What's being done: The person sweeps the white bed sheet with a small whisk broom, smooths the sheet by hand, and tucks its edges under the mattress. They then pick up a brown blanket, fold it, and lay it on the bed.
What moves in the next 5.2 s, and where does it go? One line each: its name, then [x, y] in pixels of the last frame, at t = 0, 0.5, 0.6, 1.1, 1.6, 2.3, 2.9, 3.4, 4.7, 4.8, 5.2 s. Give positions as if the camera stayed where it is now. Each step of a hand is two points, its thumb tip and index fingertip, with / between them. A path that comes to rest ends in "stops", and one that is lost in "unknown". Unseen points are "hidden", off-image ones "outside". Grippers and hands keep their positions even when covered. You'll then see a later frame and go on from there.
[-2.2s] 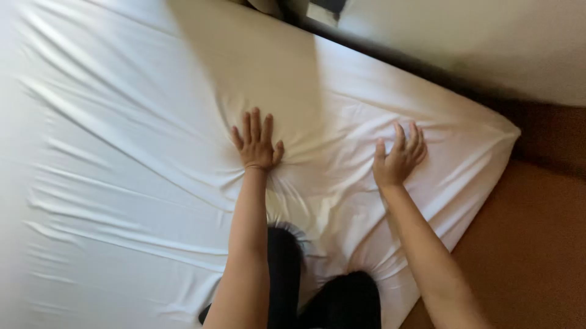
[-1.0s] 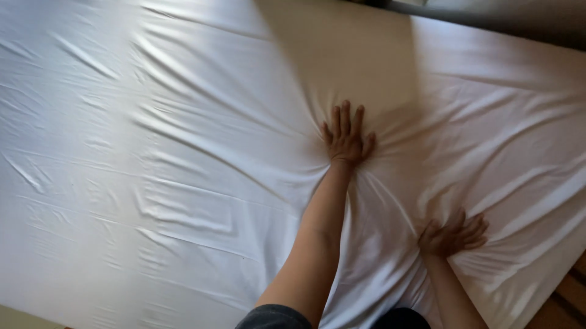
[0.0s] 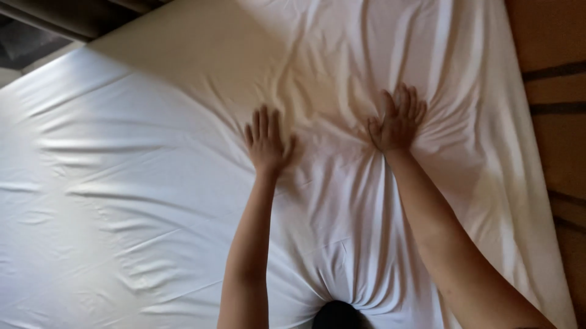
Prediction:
left hand: [293, 135]/[273, 111] [335, 294]/[318, 258] [329, 298]/[311, 260] outside unknown
right hand: [371, 113]/[388, 88] [404, 190]/[424, 162] [432, 274]/[456, 236] unknown

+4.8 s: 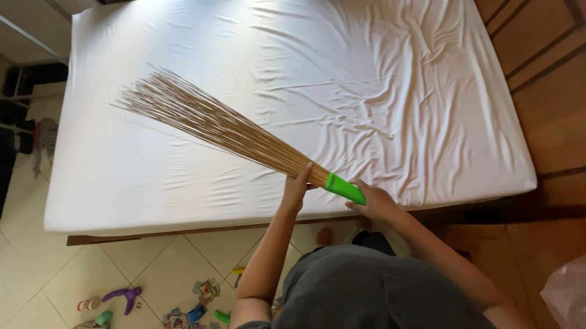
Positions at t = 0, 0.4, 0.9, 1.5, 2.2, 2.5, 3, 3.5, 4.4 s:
stick whisk broom with green handle: [261, 146] [369, 113] [392, 131] [451, 103] [478, 111] [357, 144] [481, 172] [321, 176] [445, 132]
left hand: [309, 165]/[311, 164] [363, 153]/[362, 147] [360, 173]/[355, 167] [348, 181]/[345, 175] [360, 167]/[358, 160] [355, 172]/[353, 166] [303, 211]/[304, 203] [291, 208]/[291, 201] [282, 194]/[282, 187]
right hand: [345, 209]/[350, 181] [428, 179]/[434, 167] [394, 183]/[396, 175] [441, 149]/[440, 150] [460, 148]/[455, 165] [376, 203]/[379, 205] [428, 215]/[431, 219] [377, 242]/[380, 231] [409, 196]/[417, 197]

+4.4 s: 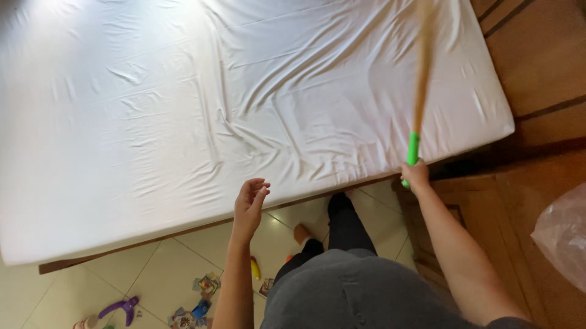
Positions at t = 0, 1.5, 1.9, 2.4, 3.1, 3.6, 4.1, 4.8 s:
stick whisk broom with green handle: [421, 91] [423, 2] [272, 63] outside [257, 62] outside [256, 138] [260, 162]
left hand: [265, 188]/[265, 181] [288, 65]/[288, 62] [286, 44]/[285, 43] [269, 52]/[268, 50] [260, 58]/[259, 56] [250, 94]/[248, 91] [261, 114]/[257, 110] [256, 149]/[251, 145]
right hand: [394, 163]/[401, 163] [399, 66]/[404, 68] [341, 96]/[336, 90] [342, 45]/[348, 49] [311, 100]/[309, 100] [372, 40]/[376, 41] [339, 143]/[332, 139] [339, 160]/[331, 157]

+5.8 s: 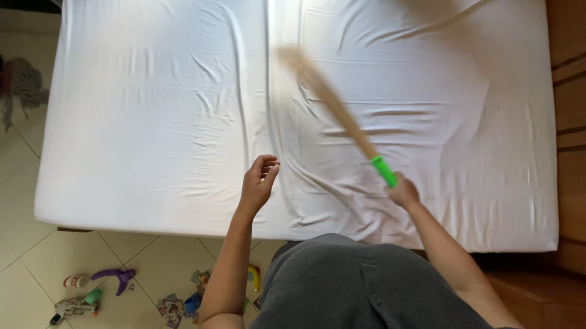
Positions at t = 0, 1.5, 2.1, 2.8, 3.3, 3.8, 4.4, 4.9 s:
stick whisk broom with green handle: [343, 117] [276, 168] [436, 177] [458, 243] [236, 221] [288, 199] [390, 208] [199, 153]
left hand: [277, 166]/[276, 160] [271, 200]/[271, 193] [225, 262]/[226, 252] [211, 274]/[215, 263] [160, 263]/[167, 256] [128, 264]/[136, 255] [91, 244]/[98, 237] [107, 187]/[114, 181]
right hand: [386, 187]/[393, 177] [322, 236]/[320, 226] [383, 209]/[384, 211] [390, 265]/[392, 268] [276, 308]/[280, 292] [256, 249]/[261, 249] [331, 216]/[334, 219] [251, 222]/[253, 211]

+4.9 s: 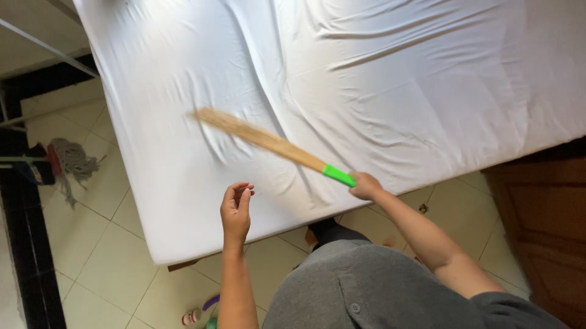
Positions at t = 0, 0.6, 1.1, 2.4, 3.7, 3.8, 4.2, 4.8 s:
stick whisk broom with green handle: [277, 146] [303, 113] [456, 30] [241, 78] [326, 32] [280, 59] [209, 139] [247, 162]
left hand: [247, 190]/[248, 183] [254, 143]/[256, 139] [231, 146]/[233, 141] [195, 123]/[199, 120] [175, 146]/[181, 144] [171, 150]/[176, 148] [163, 155]/[167, 152] [172, 188]/[178, 184]
right hand: [353, 189]/[348, 179] [341, 171]/[340, 166] [401, 77]/[407, 79] [294, 126]/[294, 115] [302, 88]/[306, 90] [279, 119]/[285, 118] [282, 167]/[279, 155] [290, 223]/[291, 222]

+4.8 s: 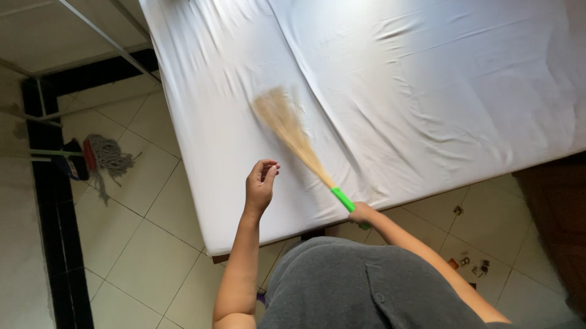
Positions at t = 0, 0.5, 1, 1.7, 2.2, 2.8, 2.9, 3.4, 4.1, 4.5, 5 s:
stick whisk broom with green handle: [307, 155] [469, 165] [319, 191] [220, 190] [267, 160] [343, 192] [304, 170] [270, 132] [192, 85] [279, 117] [245, 60]
left hand: [273, 167]/[276, 164] [278, 240]/[280, 235] [275, 249]/[279, 243] [89, 270]/[97, 263] [42, 251]/[50, 245] [9, 210]/[20, 205] [4, 196]/[14, 190] [4, 146]/[15, 143] [27, 62]/[37, 61] [13, 33]/[25, 35] [25, 24]/[35, 25]
right hand: [351, 216]/[351, 216] [412, 212]/[414, 214] [376, 260]/[376, 248] [274, 251]/[276, 241] [257, 221]/[261, 223] [288, 199]/[292, 202] [262, 201]/[267, 204] [254, 207]/[262, 209] [207, 156]/[214, 152] [233, 137]/[240, 143] [223, 131]/[232, 130]

